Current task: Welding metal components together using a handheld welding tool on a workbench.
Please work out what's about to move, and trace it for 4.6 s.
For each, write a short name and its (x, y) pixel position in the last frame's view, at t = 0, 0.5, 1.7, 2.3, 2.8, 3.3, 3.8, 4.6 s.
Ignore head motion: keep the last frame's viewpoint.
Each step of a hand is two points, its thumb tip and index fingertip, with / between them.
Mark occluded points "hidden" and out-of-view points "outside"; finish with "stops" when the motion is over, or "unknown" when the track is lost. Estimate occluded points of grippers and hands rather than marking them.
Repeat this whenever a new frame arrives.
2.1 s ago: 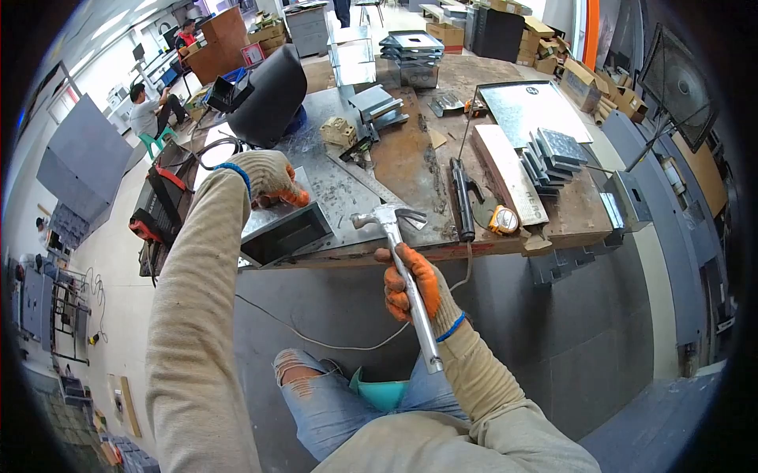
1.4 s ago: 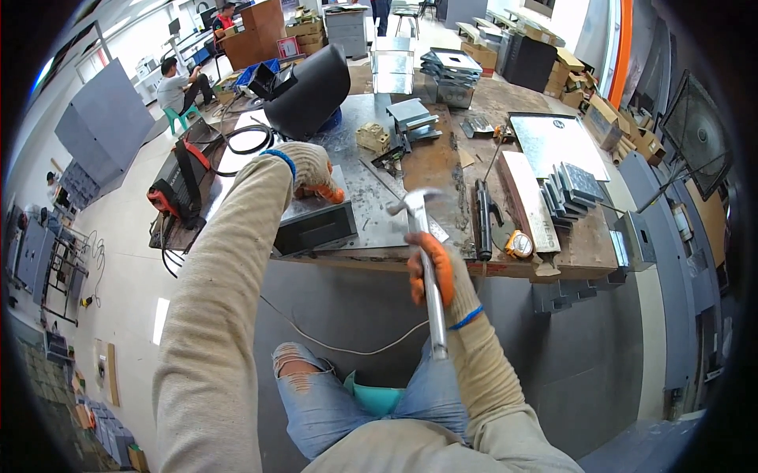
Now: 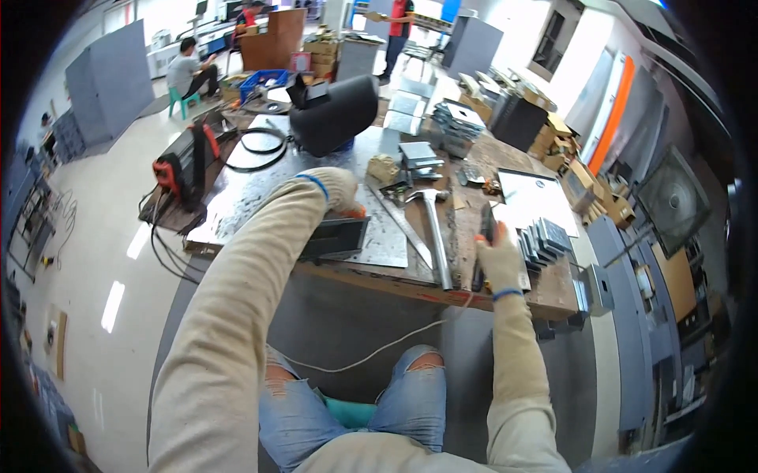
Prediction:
black welding electrode holder with rod: (484, 242) (379, 374) (363, 338) (366, 335) (362, 346) (364, 343) (366, 338) (355, 346)
open sheet-metal box: (335, 231) (345, 229) (352, 229) stops
right hand: (481, 239)/(497, 225) (376, 384)/(372, 356) (342, 320)/(349, 280) (344, 319)/(346, 282) (338, 335)/(340, 292) (342, 325)/(349, 289) (343, 319)/(350, 284) (329, 328)/(334, 290)

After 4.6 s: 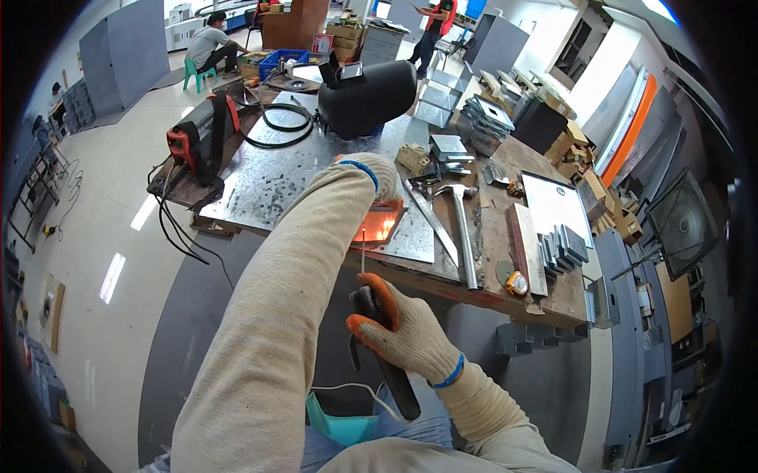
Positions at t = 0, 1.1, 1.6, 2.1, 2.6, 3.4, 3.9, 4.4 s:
black welding electrode holder with rod: (383, 345) (393, 337) (394, 338) (397, 334) (383, 340) (403, 403) (388, 399) (385, 402)
open sheet-metal box: (380, 220) (376, 224) (380, 223) (378, 221) (364, 218) (356, 215) (351, 203) (330, 188)
left hand: (394, 206)/(377, 187) (383, 207)/(372, 187) (392, 200)/(374, 184) (395, 205)/(373, 185) (349, 183)/(337, 172) (379, 201)/(363, 179) (348, 204)/(342, 187) (334, 161)/(323, 150)
right hand: (358, 326)/(363, 285) (368, 309)/(371, 281) (369, 314)/(377, 276) (370, 308)/(380, 274) (353, 315)/(358, 275) (400, 416)/(399, 390) (388, 410)/(385, 391) (386, 410)/(383, 391)

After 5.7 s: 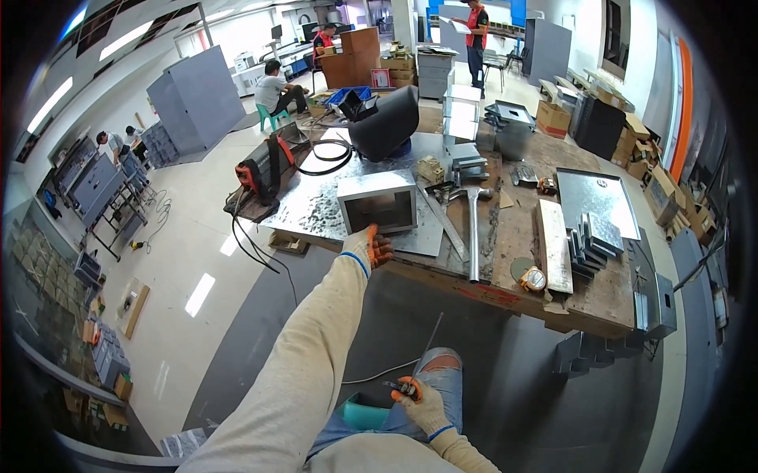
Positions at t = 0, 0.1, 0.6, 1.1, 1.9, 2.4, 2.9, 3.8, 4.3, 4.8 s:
black welding electrode holder with rod: (405, 389) (406, 389) (410, 387) (408, 385) (407, 388) (403, 390) (404, 348) (414, 301) (411, 300) (409, 295)
left hand: (398, 232)/(396, 242) (394, 234)/(394, 246) (361, 193)/(351, 172) (370, 212)/(373, 187) (364, 229)/(359, 213) (369, 238)/(367, 223) (364, 210)/(369, 192) (359, 209)/(362, 191) (364, 199)/(358, 184) (357, 207)/(359, 189)
right hand: (398, 400)/(401, 383) (398, 400)/(402, 384) (400, 396)/(405, 381) (401, 394)/(406, 379) (401, 398)/(404, 381) (401, 400)/(406, 372) (397, 322)/(402, 296) (396, 251)/(388, 255) (393, 259)/(389, 262) (394, 243)/(387, 251)

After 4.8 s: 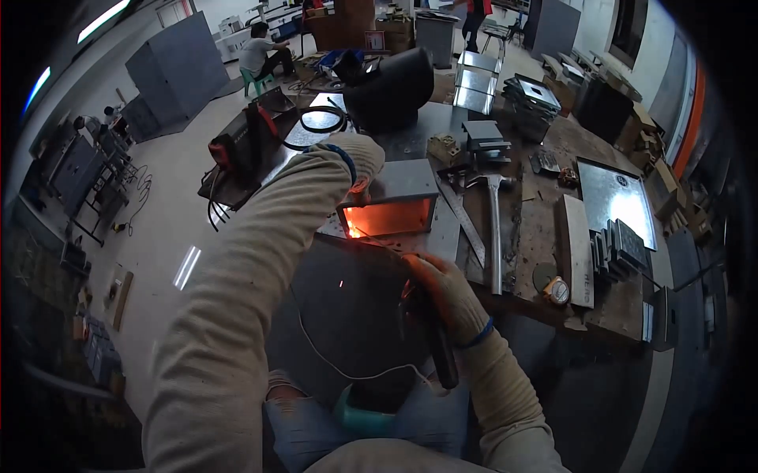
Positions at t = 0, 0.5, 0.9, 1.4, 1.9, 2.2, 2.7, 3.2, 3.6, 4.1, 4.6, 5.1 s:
black welding electrode holder with rod: (429, 322) (426, 321) (422, 319) (430, 319) (430, 324) (430, 374) (403, 411) (401, 410) (415, 412) (416, 408) (437, 388) (464, 350)
left hand: (358, 197)/(359, 173) (357, 199)/(357, 175) (347, 186)/(352, 169) (359, 200)/(357, 174) (356, 199)/(359, 174) (357, 202)/(361, 177) (349, 198)/(350, 183) (353, 152)/(345, 141) (373, 191)/(374, 192) (430, 187)/(421, 196) (403, 162)/(399, 167) (398, 346)/(403, 325)
right hand: (411, 257)/(400, 264) (403, 261)/(392, 266) (396, 274)/(393, 266) (414, 256)/(401, 260) (410, 261)/(397, 263) (421, 350)/(415, 326) (404, 416)/(408, 388) (396, 416)/(398, 388) (411, 423)/(412, 395) (412, 416)/(417, 389) (429, 397)/(447, 351) (484, 303)/(490, 250)

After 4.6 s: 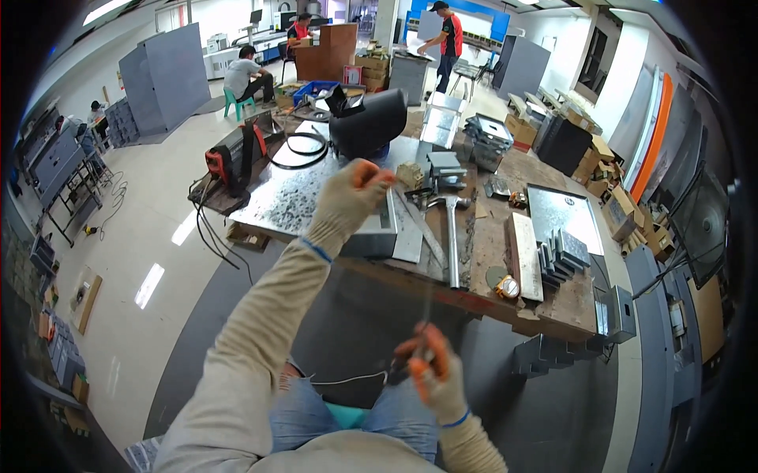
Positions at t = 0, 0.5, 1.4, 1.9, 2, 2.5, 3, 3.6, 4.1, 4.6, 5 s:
black welding electrode holder with rod: (415, 358) (436, 311) (418, 255) (419, 251) (418, 250) (419, 248) (416, 248) (413, 248) (418, 246) (403, 244) (399, 246)
left hand: (387, 177)/(382, 182) (376, 331)/(379, 315) (392, 275)/(406, 260) (386, 243)/(398, 242) (384, 241)/(397, 241) (384, 241)/(396, 241) (376, 278)/(384, 271) (383, 245)/(394, 242) (387, 239)/(401, 240) (370, 242)/(383, 241) (364, 243)/(377, 242)
right hand: (408, 367)/(421, 326) (448, 270)/(450, 238) (404, 216)/(404, 209) (394, 199)/(393, 207) (393, 199)/(392, 210) (393, 197)/(393, 211) (391, 212)/(389, 216) (390, 203)/(386, 206) (394, 196)/(391, 209) (380, 195)/(377, 212) (371, 197)/(373, 210)

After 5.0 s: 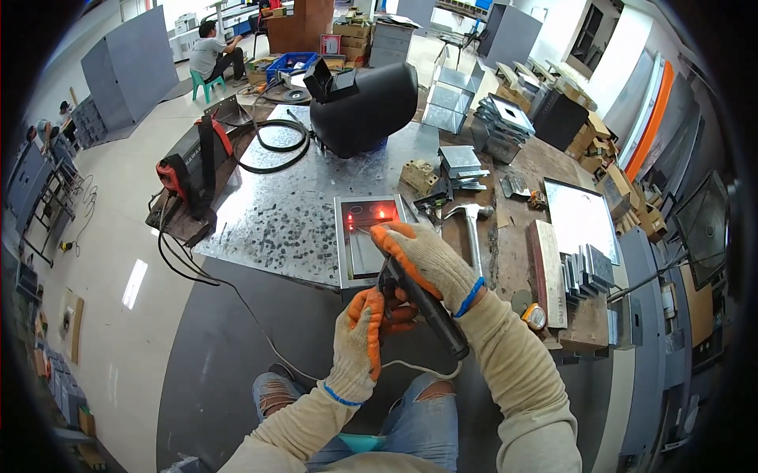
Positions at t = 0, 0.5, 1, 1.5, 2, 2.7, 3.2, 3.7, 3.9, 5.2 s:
black welding electrode holder with rod: (420, 299) (423, 299) (435, 315) (456, 405) (462, 404) (434, 307) (436, 311) (462, 394) (447, 432) (435, 397)
open sheet-metal box: (368, 246) (368, 246) (368, 246) (368, 246) (368, 246) (368, 246) (368, 246) (368, 246) (368, 246) (366, 223)
left hand: (374, 298)/(388, 289) (379, 296)/(391, 294) (394, 318)/(407, 308) (357, 409)/(348, 398) (375, 395)/(377, 379) (398, 319)/(404, 299) (395, 318)/(402, 301) (404, 386)/(406, 364) (392, 263)/(420, 241) (357, 228)/(357, 179)
right hand: (379, 233)/(379, 242) (386, 255)/(387, 247) (401, 258)/(395, 254) (456, 402)/(455, 362) (459, 385)/(463, 339) (400, 246)/(390, 249) (403, 250)/(394, 244) (483, 384)/(485, 351) (469, 417)/(465, 394) (442, 358)/(428, 339)

